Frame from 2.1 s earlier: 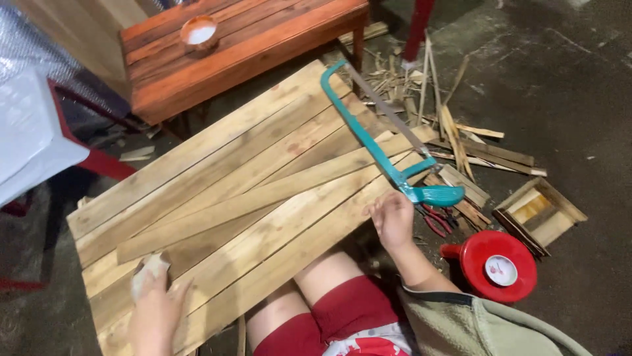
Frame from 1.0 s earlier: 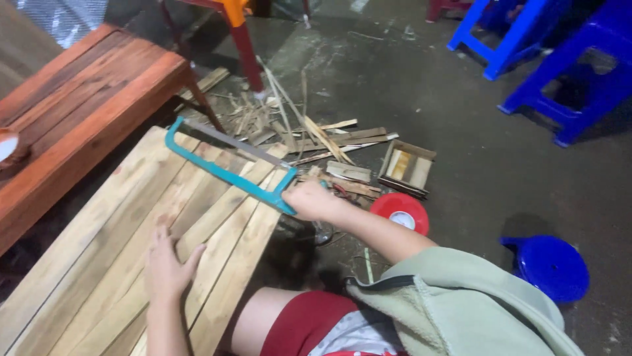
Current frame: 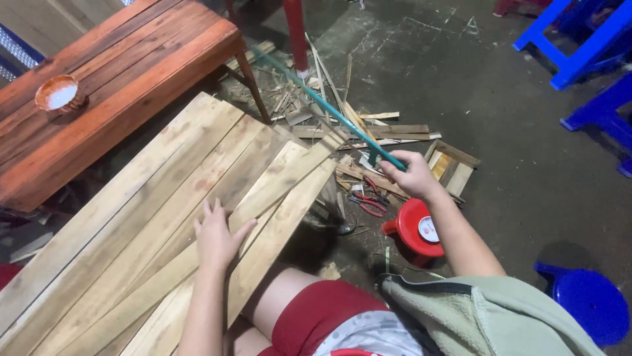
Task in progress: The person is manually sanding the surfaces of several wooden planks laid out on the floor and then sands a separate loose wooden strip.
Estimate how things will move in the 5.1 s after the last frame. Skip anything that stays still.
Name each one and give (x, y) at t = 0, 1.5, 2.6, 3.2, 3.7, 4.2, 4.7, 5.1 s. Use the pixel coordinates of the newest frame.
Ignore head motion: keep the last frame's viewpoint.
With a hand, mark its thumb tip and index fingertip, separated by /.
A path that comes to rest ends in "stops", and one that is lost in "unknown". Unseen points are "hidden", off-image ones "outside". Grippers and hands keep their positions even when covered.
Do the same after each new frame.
teal hacksaw: (328, 111) (347, 129) (330, 124) (353, 134) (333, 120) (312, 108) (360, 136) (307, 101)
long loose wooden strip: (205, 247) (209, 256) (211, 253) (210, 265) (209, 270) (205, 263) (211, 259) (206, 257)
left hand: (258, 221)/(232, 212) (276, 200)/(258, 181) (278, 201)/(253, 197) stops
right hand: (382, 164)/(382, 171) (409, 168)/(415, 182) (389, 172)/(400, 185) (416, 172)/(432, 193) (386, 165)/(399, 177) (363, 154)/(376, 165) (422, 189)/(435, 205) (354, 144)/(362, 156)

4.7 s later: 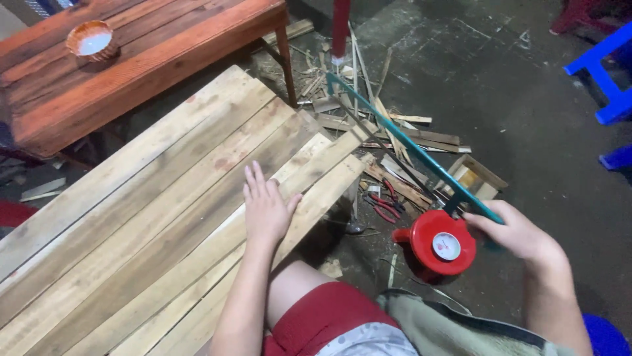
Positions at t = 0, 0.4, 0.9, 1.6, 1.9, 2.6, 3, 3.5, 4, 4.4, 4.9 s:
teal hacksaw: (407, 146) (355, 98) (407, 154) (350, 104) (392, 140) (388, 125) (368, 109) (388, 123) (348, 90) (370, 125) (348, 94)
long loose wooden strip: (222, 245) (217, 242) (217, 247) (214, 251) (216, 252) (212, 258) (212, 257) (208, 263) (213, 265) (212, 261) (216, 257)
right hand: (459, 215)/(470, 234) (393, 152)/(399, 166) (463, 223)/(467, 235) (400, 159)/(404, 168) (451, 207)/(460, 221) (445, 195)/(452, 207) (424, 175)/(434, 184) (444, 197)/(451, 205) (397, 152)/(406, 162) (415, 182)/(424, 189) (398, 157)/(407, 166)

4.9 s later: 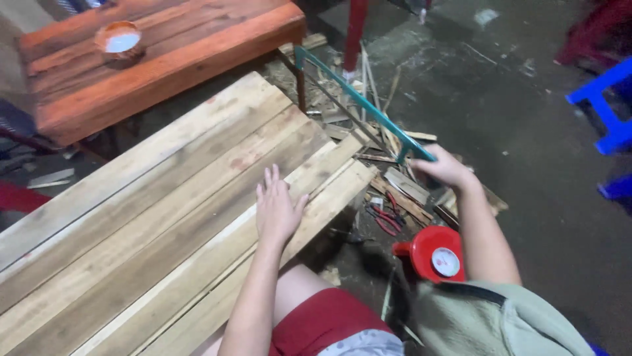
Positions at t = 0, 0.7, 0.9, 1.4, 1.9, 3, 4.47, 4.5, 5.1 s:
teal hacksaw: (361, 104) (424, 151) (429, 148) (377, 121) (354, 102) (373, 117) (386, 130) (377, 124) (358, 111)
long loose wooden strip: (225, 252) (222, 255) (225, 258) (226, 255) (224, 251) (230, 248) (237, 247) stops
right hand: (406, 167)/(414, 176) (488, 218)/(499, 225) (492, 206)/(507, 219) (422, 185)/(431, 194) (401, 169)/(402, 171) (423, 187)/(429, 183) (437, 198)/(435, 194) (429, 194)/(431, 192) (411, 177)/(417, 176)

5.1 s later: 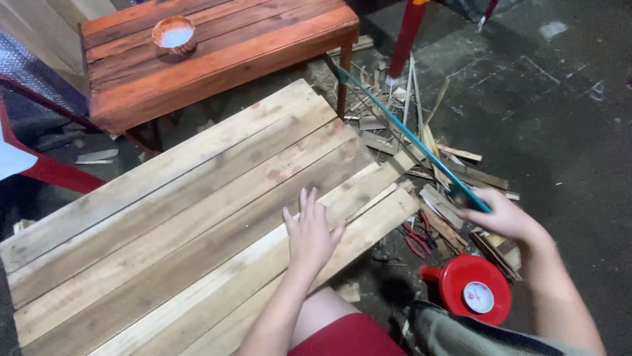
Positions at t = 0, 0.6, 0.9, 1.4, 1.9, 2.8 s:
teal hacksaw: (410, 136) (431, 152) (435, 159) (410, 127) (466, 181) (466, 159)
left hand: (344, 222)/(324, 220) (359, 232)/(323, 208) (334, 217)/(324, 217) (343, 215)/(325, 215) stops
right hand: (462, 216)/(468, 216) (488, 225)/(499, 229) (492, 241)/(499, 244) (462, 206)/(471, 211) (531, 280)/(545, 281) (529, 252)/(541, 256)

